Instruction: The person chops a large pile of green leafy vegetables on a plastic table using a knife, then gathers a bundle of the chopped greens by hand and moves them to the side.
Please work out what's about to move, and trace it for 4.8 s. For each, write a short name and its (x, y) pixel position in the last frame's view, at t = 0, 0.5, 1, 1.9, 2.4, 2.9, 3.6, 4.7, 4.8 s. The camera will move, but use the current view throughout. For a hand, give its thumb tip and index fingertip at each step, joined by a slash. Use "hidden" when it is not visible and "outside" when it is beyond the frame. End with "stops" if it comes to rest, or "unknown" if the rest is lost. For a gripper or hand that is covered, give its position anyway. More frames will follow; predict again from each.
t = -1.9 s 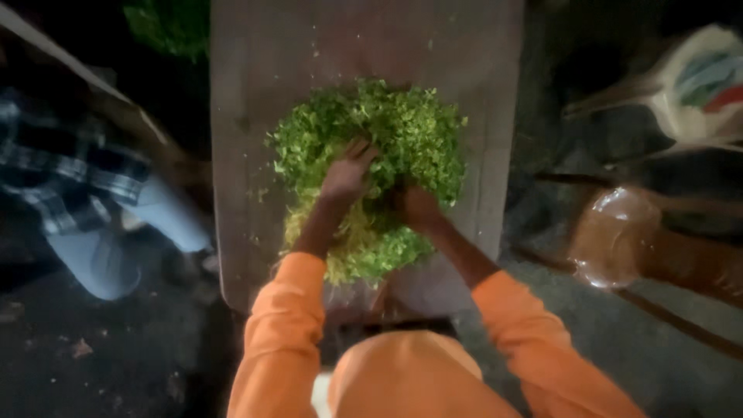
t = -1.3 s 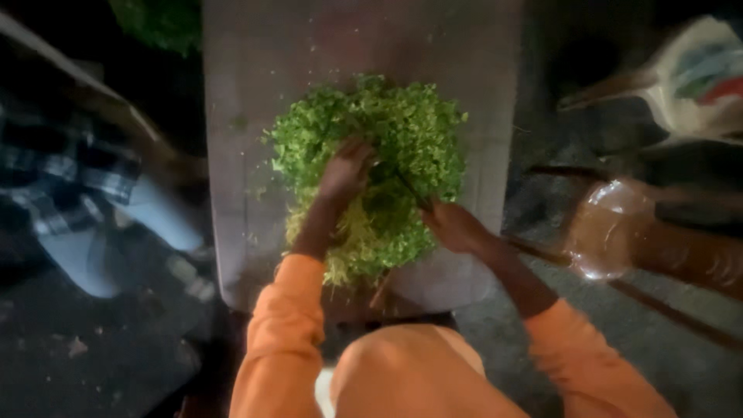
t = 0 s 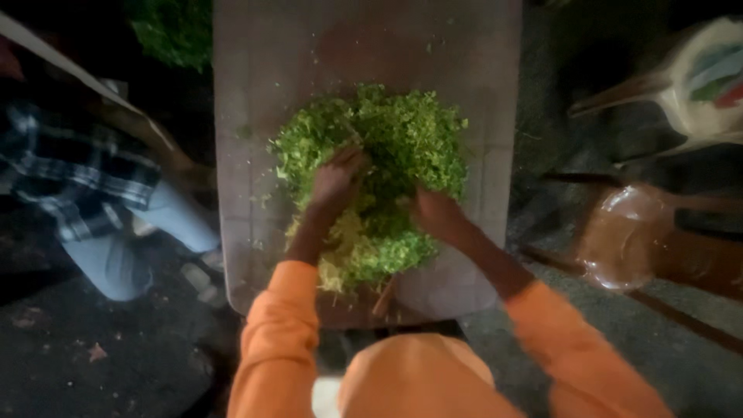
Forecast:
dark-handled knife: (404, 186) (401, 195) (386, 190) (397, 206) (392, 197) (402, 194) (387, 204) (390, 187) (393, 194)
bunch of greens with pale stems and roots: (342, 209) (342, 209) (344, 209) (327, 212) (326, 217) (329, 214) (328, 218) (322, 209) (322, 216)
left hand: (365, 173)/(367, 162) (366, 176)/(367, 163) (370, 175)/(368, 157) (364, 194)/(360, 170) (361, 186)/(363, 159) (362, 183)/(356, 162) (365, 187)/(363, 162) (357, 194)/(357, 177) (353, 200)/(355, 186)
right hand: (406, 201)/(414, 188) (402, 211)/(401, 189) (375, 204)/(375, 191) (395, 215)/(399, 200) (388, 208)/(397, 189) (401, 213)/(408, 199) (385, 213)/(388, 200) (393, 205)/(401, 197) (401, 211)/(410, 204)

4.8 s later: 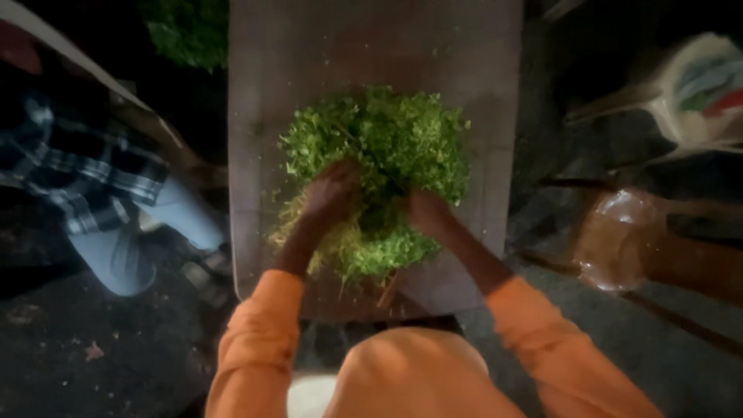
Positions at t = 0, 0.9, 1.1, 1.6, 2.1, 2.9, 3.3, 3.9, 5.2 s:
dark-handled knife: (395, 189) (393, 194) (383, 205) (382, 198) (391, 195) (390, 208) (382, 195) (376, 211) (373, 204)
left hand: (355, 192)/(358, 179) (361, 184)/(362, 164) (364, 182)/(364, 165) (363, 183)/(365, 165) (365, 183)/(361, 166) (369, 182)/(360, 164) (362, 185)/(355, 164) (357, 190)/(355, 176) (349, 186)/(345, 175)
right hand: (402, 206)/(411, 200) (394, 210)/(395, 203) (387, 214)/(389, 210) (379, 207)/(383, 198) (395, 215)/(399, 206) (391, 224)/(396, 209) (381, 206)/(387, 190) (376, 228)/(380, 220) (381, 230)/(383, 220)

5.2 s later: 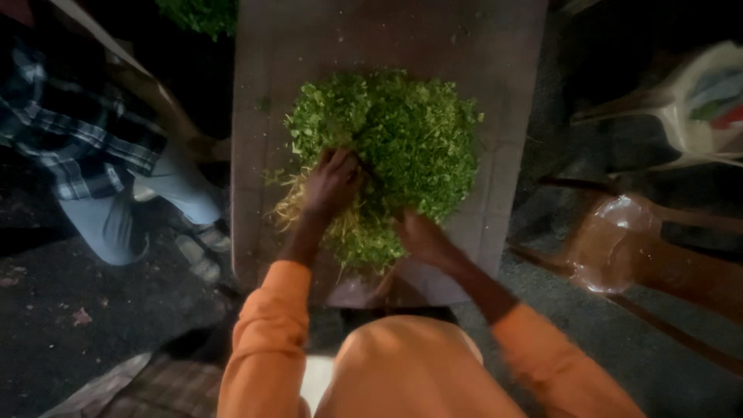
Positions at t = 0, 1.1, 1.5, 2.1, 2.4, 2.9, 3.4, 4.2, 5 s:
dark-handled knife: (382, 192) (386, 194) (396, 184) (390, 186) (416, 201) (424, 213) (436, 254) hidden hidden
bunch of greens with pale stems and roots: (324, 189) (335, 184) (331, 185) (335, 188) (336, 187) (347, 209) (369, 207) (410, 207) (499, 225)
left hand: (359, 172)/(355, 161) (371, 163)/(366, 148) (375, 174)/(361, 157) (363, 200)/(329, 149) (362, 186)/(325, 141) (348, 202)/(316, 185) (383, 209)/(372, 191) (427, 212)/(395, 181) (499, 240)/(489, 193)
right hand: (388, 219)/(391, 209) (385, 206)/(379, 191) (403, 202)/(409, 179) (398, 199)/(400, 186) (412, 212)/(422, 202) (428, 229)/(434, 211) (381, 212)/(389, 186) (431, 182)/(433, 165) (530, 198)/(532, 184)

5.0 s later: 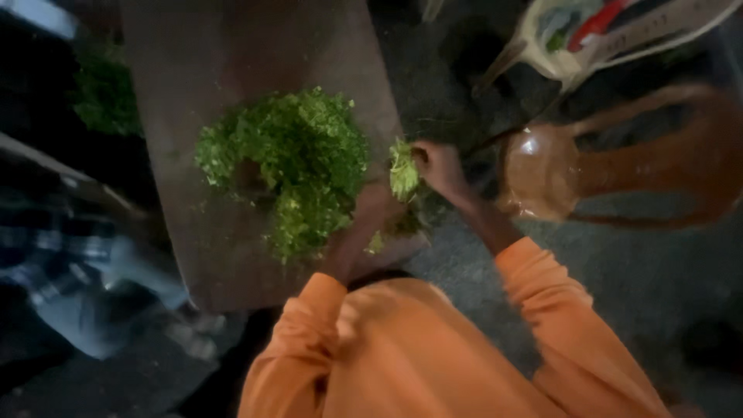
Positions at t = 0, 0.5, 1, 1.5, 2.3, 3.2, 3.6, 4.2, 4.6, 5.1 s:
bunch of greens with pale stems and roots: (402, 192) (390, 199) (378, 182) (377, 182) (386, 180) (384, 186) (370, 189) (341, 222) (341, 240) (300, 246)
pile of chopped green leaves: (298, 157) (298, 157) (298, 157) (298, 157) (298, 157) (298, 157) (298, 157) (298, 157) (298, 157) (277, 156)
thin tie string: hidden hidden (413, 150) (414, 148) (392, 143) (361, 222) (375, 118) (275, 99) (209, 85) (127, 69)
left hand: (406, 203)/(384, 170) (391, 210)/(383, 190) (381, 191)/(370, 157) (365, 179)/(358, 165) (371, 177)/(367, 171) (366, 183)/(374, 173) (356, 189)/(367, 178) (350, 227)/(327, 204) (338, 242)/(330, 241) (286, 257)/(274, 247)
right hand: (414, 158)/(410, 147) (411, 155)/(394, 142) (424, 153)/(418, 143) (453, 155)/(454, 139) (449, 134)/(450, 118) (488, 188)/(483, 185) (409, 162)/(416, 128) (318, 183)/(308, 165) (311, 151)/(309, 130) (301, 146)/(290, 130)

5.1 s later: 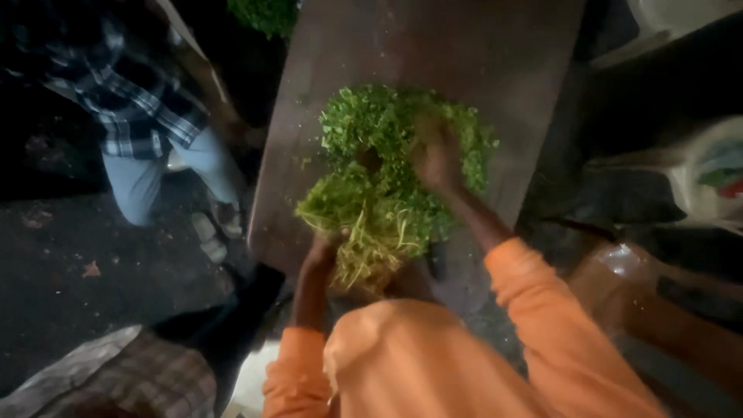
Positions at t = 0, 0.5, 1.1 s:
bunch of greens with pale stems and roots: (362, 229) (349, 223) (362, 195)
left hand: (347, 233)/(338, 214) (338, 227)/(334, 208) (393, 208)/(361, 162)
right hand: (422, 141)/(423, 122) (412, 150)/(398, 124) (442, 210)/(451, 198)

